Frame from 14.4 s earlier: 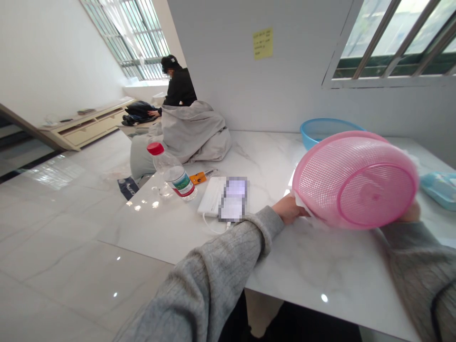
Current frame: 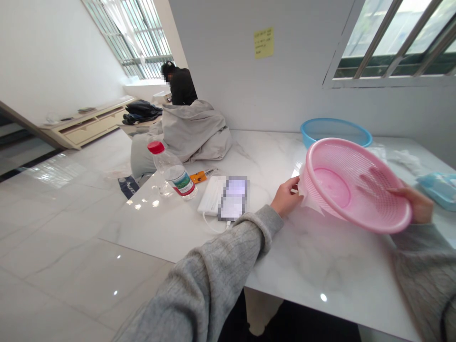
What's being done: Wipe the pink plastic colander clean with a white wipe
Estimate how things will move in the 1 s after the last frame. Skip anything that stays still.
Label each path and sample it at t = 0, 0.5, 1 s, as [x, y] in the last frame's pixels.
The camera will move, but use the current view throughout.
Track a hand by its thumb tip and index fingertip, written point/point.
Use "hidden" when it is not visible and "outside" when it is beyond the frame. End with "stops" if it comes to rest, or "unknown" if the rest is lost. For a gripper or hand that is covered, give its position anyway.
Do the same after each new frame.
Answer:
white wipe: [308, 194] [296, 199] [293, 194]
left hand: [305, 196]/[308, 178] [301, 180]/[305, 180] [296, 175]/[294, 176]

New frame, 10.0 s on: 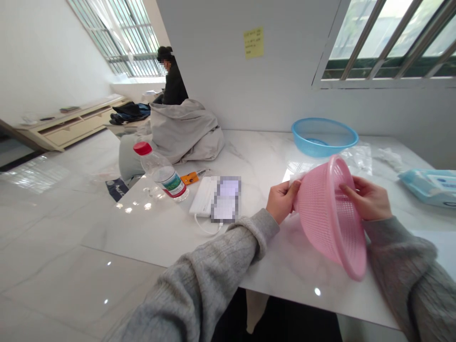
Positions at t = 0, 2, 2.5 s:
pink plastic colander: [332, 215] [345, 222] [331, 210]
right hand: [337, 184]/[338, 177] [330, 192]/[329, 187] [334, 186]/[337, 178]

